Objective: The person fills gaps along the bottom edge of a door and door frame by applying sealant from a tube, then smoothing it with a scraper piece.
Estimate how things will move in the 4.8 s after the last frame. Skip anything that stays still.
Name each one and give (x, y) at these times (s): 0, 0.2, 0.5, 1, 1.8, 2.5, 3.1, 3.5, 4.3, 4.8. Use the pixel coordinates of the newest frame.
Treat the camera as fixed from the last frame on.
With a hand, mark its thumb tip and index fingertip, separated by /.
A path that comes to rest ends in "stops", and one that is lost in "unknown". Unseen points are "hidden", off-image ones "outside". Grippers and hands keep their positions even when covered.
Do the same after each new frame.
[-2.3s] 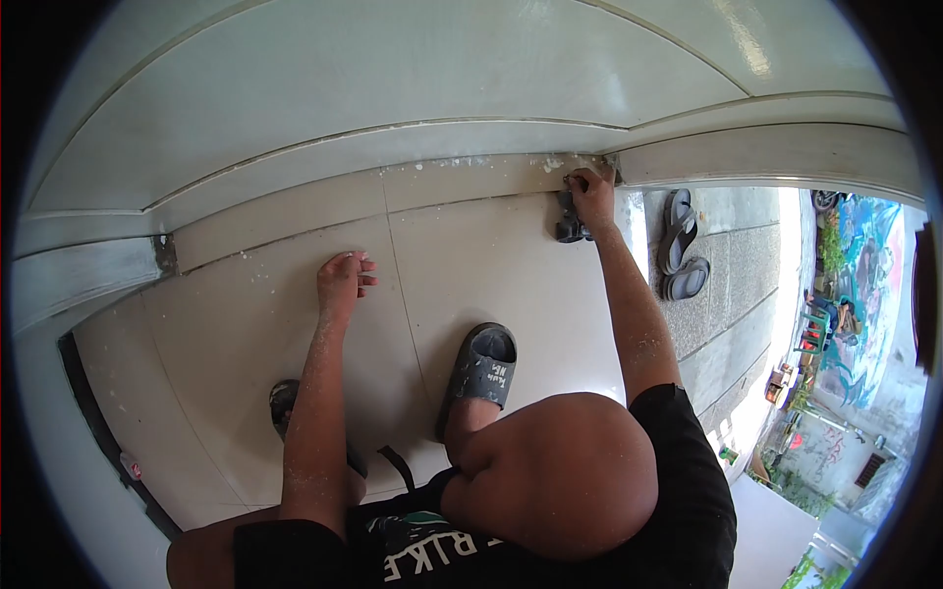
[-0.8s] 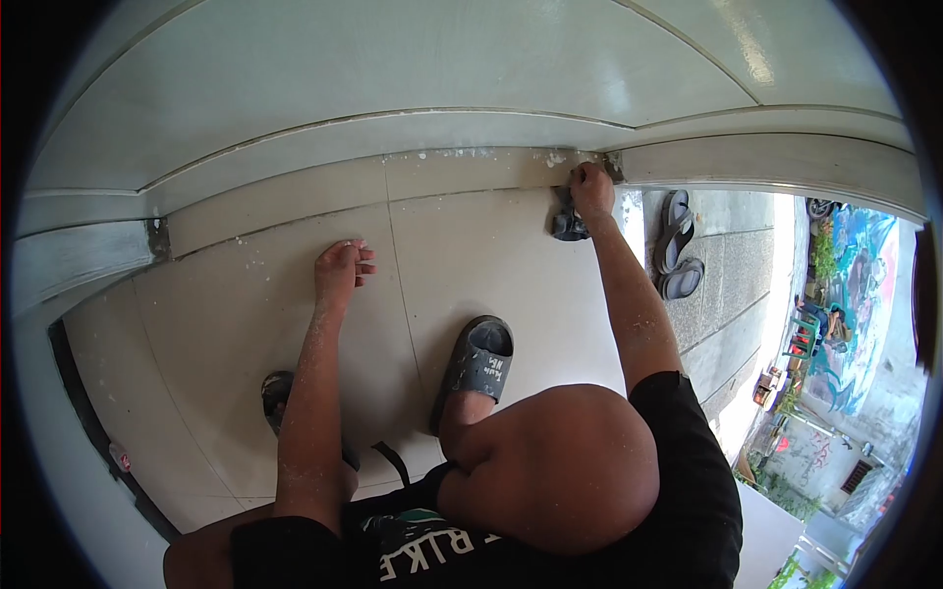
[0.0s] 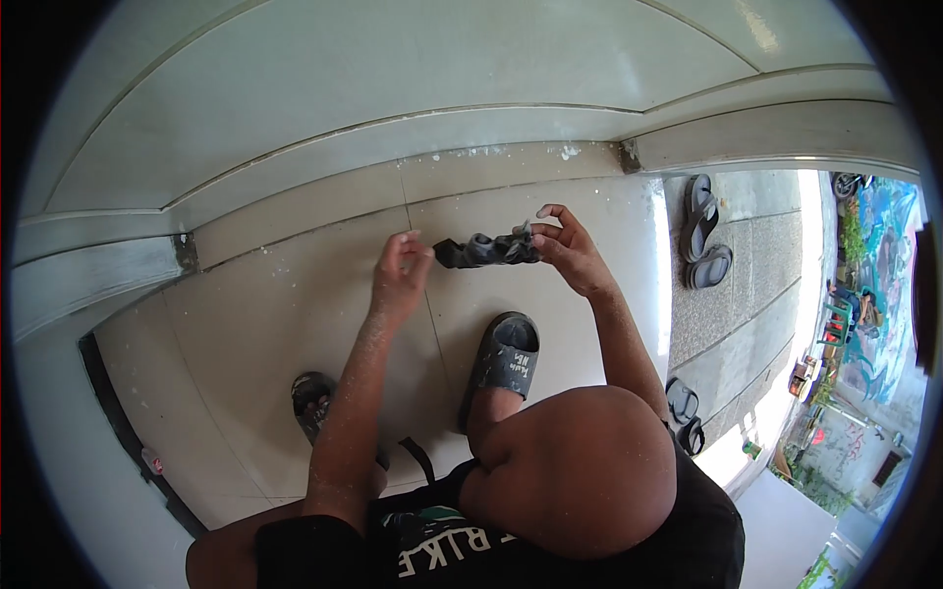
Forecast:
dark grey paint-stained rag: (489, 250) (474, 258) (454, 280) (452, 283) (470, 280) (484, 288) (517, 289) (561, 270) (597, 238) (601, 239)
left hand: (425, 253)/(415, 238) (488, 266)/(472, 235) (430, 266)/(425, 261) (435, 327)/(417, 322) (439, 282)/(433, 257) (483, 291)/(475, 269) (503, 255)/(519, 258) (505, 249)/(510, 259) (450, 283)/(459, 287) (446, 283)/(457, 286)
right hand: (542, 232)/(539, 211) (598, 211)/(540, 201) (605, 222)/(552, 207) (498, 255)/(490, 282) (475, 294)/(475, 278) (503, 284)/(506, 270) (536, 278)/(537, 270) (592, 234)/(581, 233) (608, 192)/(606, 190) (607, 193)/(604, 191)

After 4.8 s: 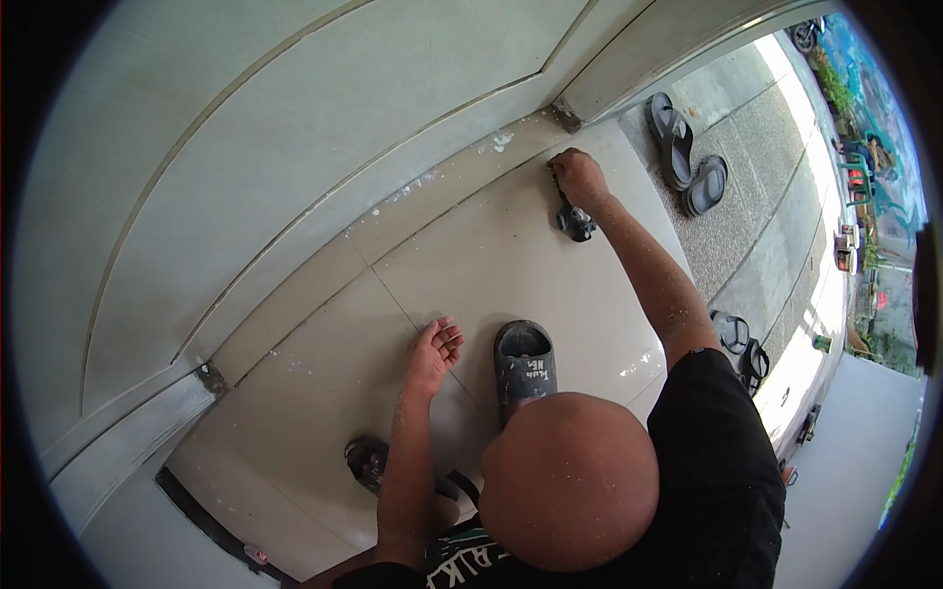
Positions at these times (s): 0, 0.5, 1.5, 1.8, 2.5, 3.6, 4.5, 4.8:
dark grey paint-stained rag: (572, 214) (568, 217) (580, 202) (577, 204) (565, 218) (570, 214) (602, 203) (597, 212)
right hand: (557, 165)/(553, 163) (559, 170)/(555, 164) (555, 176)/(553, 173) (566, 156)/(567, 151) (555, 170)/(554, 164) (561, 176)/(555, 171) (594, 161)/(592, 157) (594, 169)/(591, 165)

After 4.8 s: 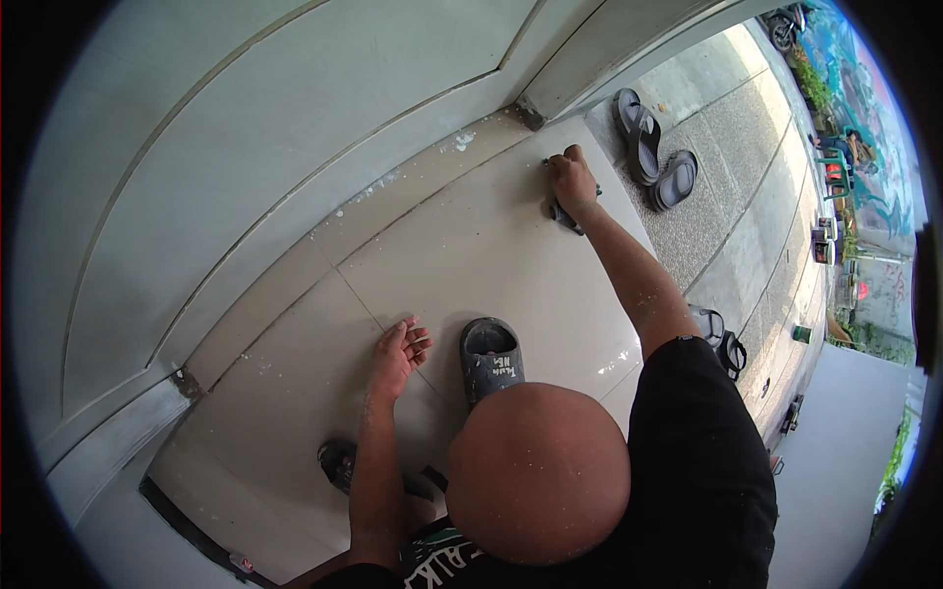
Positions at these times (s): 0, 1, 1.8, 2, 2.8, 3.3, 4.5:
dark grey paint-stained rag: (561, 208) (569, 188) (569, 194) (560, 191) (533, 229) (511, 233) (536, 228)
left hand: (400, 324)/(415, 321) (399, 325)/(413, 321) (401, 324)/(414, 321) (400, 321)/(415, 319) (405, 324)/(418, 322) (340, 345)/(351, 344) (531, 226)/(522, 230)
right hand: (557, 165)/(554, 161) (559, 158)/(558, 153) (553, 159)/(553, 158) (536, 162)/(535, 162) (488, 205)/(487, 202) (452, 214)/(452, 213) (904, 297)/(849, 194)

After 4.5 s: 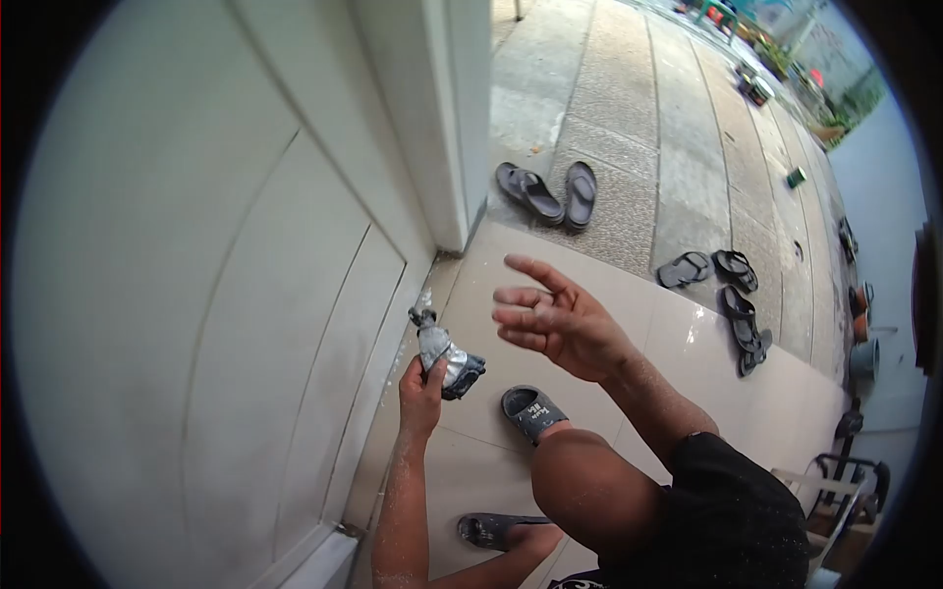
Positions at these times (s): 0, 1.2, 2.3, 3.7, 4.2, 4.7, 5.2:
dark grey paint-stained rag: (446, 358) hidden hidden (816, 178) (816, 187) (818, 195) (813, 201)

